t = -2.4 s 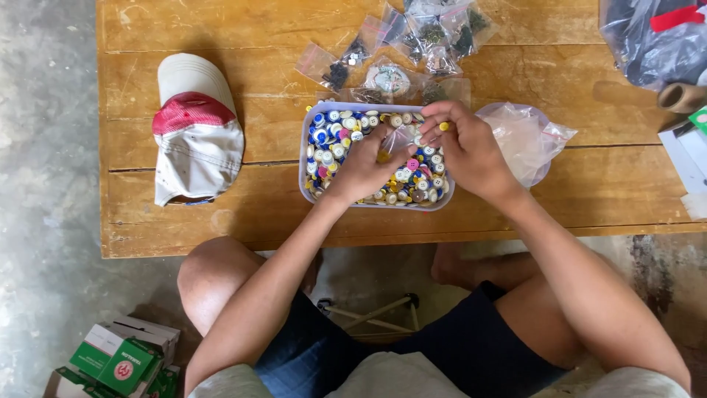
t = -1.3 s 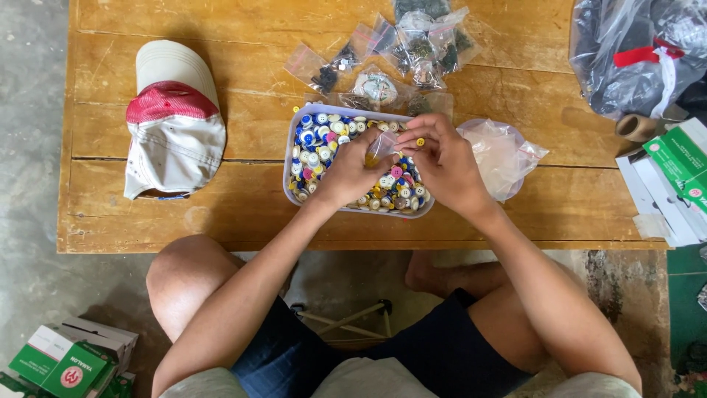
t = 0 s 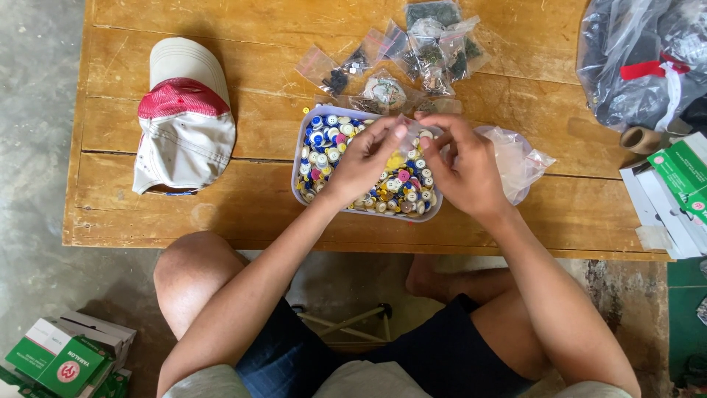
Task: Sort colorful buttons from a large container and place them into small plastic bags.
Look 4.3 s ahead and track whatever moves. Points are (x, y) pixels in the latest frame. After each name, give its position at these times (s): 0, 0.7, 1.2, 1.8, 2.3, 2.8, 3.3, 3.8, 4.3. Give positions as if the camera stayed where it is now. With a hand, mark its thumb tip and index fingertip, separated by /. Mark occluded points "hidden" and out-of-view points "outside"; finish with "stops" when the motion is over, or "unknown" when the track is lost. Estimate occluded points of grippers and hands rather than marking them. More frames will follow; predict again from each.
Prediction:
small zip bag of yellow buttons: (400, 144) (374, 131) (371, 126) (362, 119) (367, 122) (382, 125) (371, 123) (361, 114) (355, 115)
left hand: (406, 129)/(413, 122) (387, 142)/(373, 128) (390, 131)/(371, 117) (374, 110)/(371, 112) (358, 100)/(369, 109) (375, 111)/(388, 128) (380, 108)/(375, 115) (371, 110)/(369, 106) (359, 93)/(369, 103)
right hand: (428, 137)/(425, 122) (398, 169)/(398, 169) (394, 181)/(396, 172) (397, 182)/(399, 173) (399, 174)/(401, 167) (408, 157)/(405, 147) (400, 167)/(399, 159) (387, 171)/(383, 169) (387, 169)/(386, 167)

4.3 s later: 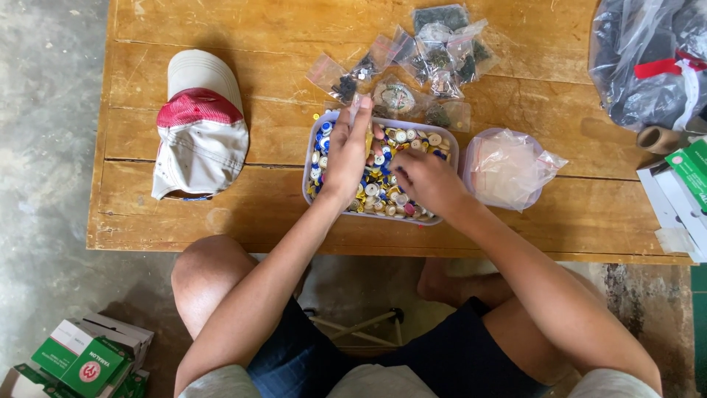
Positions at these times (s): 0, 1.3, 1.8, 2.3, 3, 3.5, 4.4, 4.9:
small zip bag of yellow buttons: (362, 119) (375, 122) (397, 142) (398, 145) (357, 113) (340, 108) (356, 111) (379, 133)
left hand: (365, 98)/(376, 108) (386, 113)/(384, 116) (409, 153)/(398, 131) (411, 159)/(402, 131) (383, 115)/(360, 102) (346, 97)/(341, 95) (367, 106)/(359, 97) (402, 141)/(388, 128)
right hand: (395, 172)/(394, 171) (401, 160)/(396, 158) (424, 136)/(418, 132) (420, 140)/(417, 128) (397, 162)/(398, 149) (397, 153)/(397, 147) (394, 162)/(392, 160) (400, 148)/(401, 138)

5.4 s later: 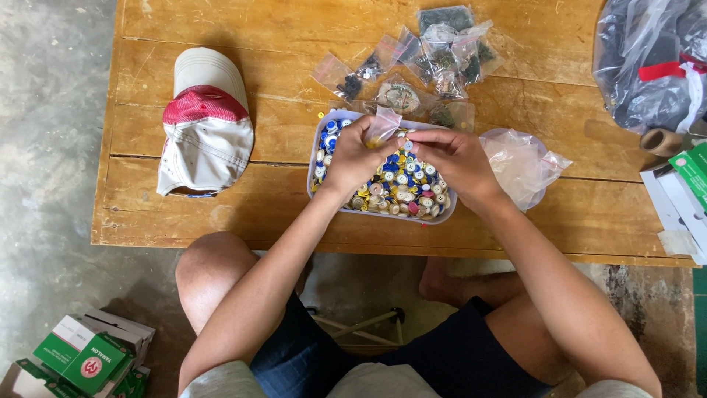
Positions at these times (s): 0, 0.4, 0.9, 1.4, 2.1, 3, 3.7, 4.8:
small zip bag of yellow buttons: (382, 127) (384, 127) (396, 148) (390, 143) (352, 112) (366, 117) (375, 122) (378, 121)
left hand: (404, 140)/(398, 126) (407, 135)/(398, 127) (409, 163)/(405, 144) (409, 150)/(399, 135) (356, 93)/(357, 106) (352, 94)/(375, 113) (368, 100)/(385, 119) (374, 102)/(385, 122)
right hand: (407, 147)/(408, 132) (409, 142)/(412, 131) (408, 142)/(413, 134) (420, 130)/(412, 126) (391, 184)/(381, 177) (404, 155)/(402, 149) (414, 163)/(412, 159) (410, 157)/(411, 153)

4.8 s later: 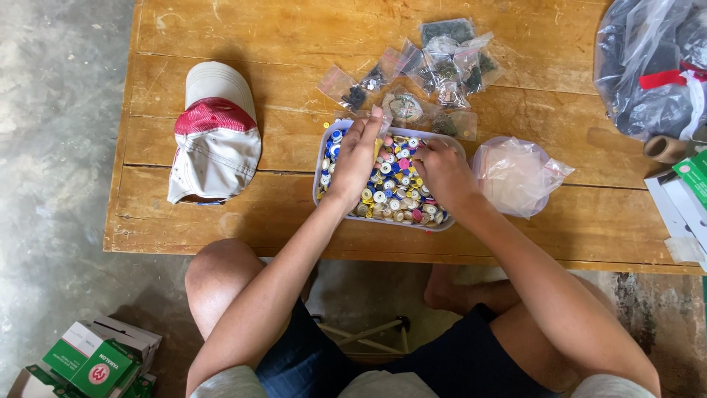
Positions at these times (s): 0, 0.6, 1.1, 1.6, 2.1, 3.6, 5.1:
small zip bag of yellow buttons: (382, 127) (381, 137) (382, 143) (384, 144) (386, 147) (403, 156) (383, 109)
left hand: (379, 108)/(389, 128) (410, 135)/(395, 132) (402, 136)/(401, 146) (406, 138)/(401, 148) (401, 140)/(400, 145) (413, 168)/(414, 144) (401, 127)/(396, 114)
right hand: (414, 162)/(415, 159) (418, 161)/(420, 160) (413, 172)/(404, 168) (407, 176)/(404, 173) (411, 162)/(409, 150) (426, 151)/(413, 135) (421, 179)/(422, 171)

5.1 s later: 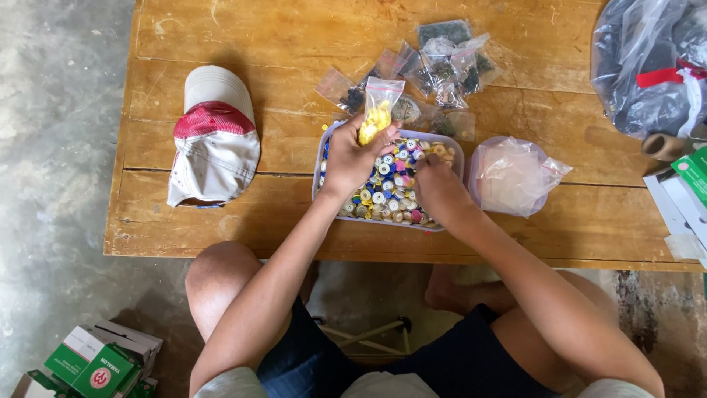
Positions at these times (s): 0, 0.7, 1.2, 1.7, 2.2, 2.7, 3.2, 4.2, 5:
small zip bag of yellow buttons: (379, 111) (378, 114) (366, 115) (379, 131) (402, 149) (393, 141) (385, 137) (387, 138) (383, 145)
left hand: (397, 129)/(392, 116) (392, 124)/(375, 115) (371, 111)/(363, 113) (405, 140)/(386, 128) (403, 166)/(408, 150) (406, 134)/(404, 129) (395, 126)/(392, 123) (398, 129)/(395, 125) (408, 146)/(404, 136)
right hand: (419, 180)/(420, 172) (417, 178)/(417, 177) (373, 186)/(369, 180) (418, 139)/(421, 136) (418, 151)/(429, 143) (419, 169)/(423, 160) (415, 181)/(411, 171) (412, 174)/(411, 167) (411, 161)/(409, 144)

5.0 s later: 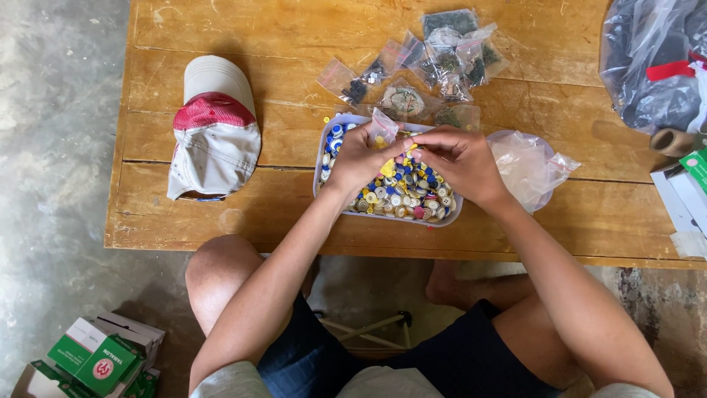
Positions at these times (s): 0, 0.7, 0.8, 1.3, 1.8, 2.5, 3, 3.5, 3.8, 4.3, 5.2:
small zip bag of yellow buttons: (384, 138) (389, 140) (389, 140) (386, 135) (385, 135) (389, 137) (390, 141) (396, 141) (394, 138) (390, 138) (405, 153)
yellow button: (412, 146) (413, 138) (414, 136) (415, 137) (414, 135) (415, 139) (417, 152) (422, 140) (423, 138) (429, 131) (422, 147)
left hand: (411, 139)/(406, 129) (415, 141)/(411, 130) (414, 142)/(412, 130) (410, 138)/(412, 127) (412, 136)/(411, 133) (411, 144)/(412, 142) (410, 150)/(412, 144) (416, 152)/(421, 141) (414, 148)/(418, 138) (410, 150)/(413, 142) (408, 166)/(405, 143)
right hand: (413, 155)/(411, 137) (414, 148)/(414, 130) (416, 147)/(415, 130) (422, 142)/(419, 132) (423, 143)/(421, 127) (426, 140)/(412, 121) (416, 154)/(412, 144) (422, 150)/(426, 139) (420, 146)/(423, 138) (425, 135)/(429, 129) (427, 158)/(417, 134)

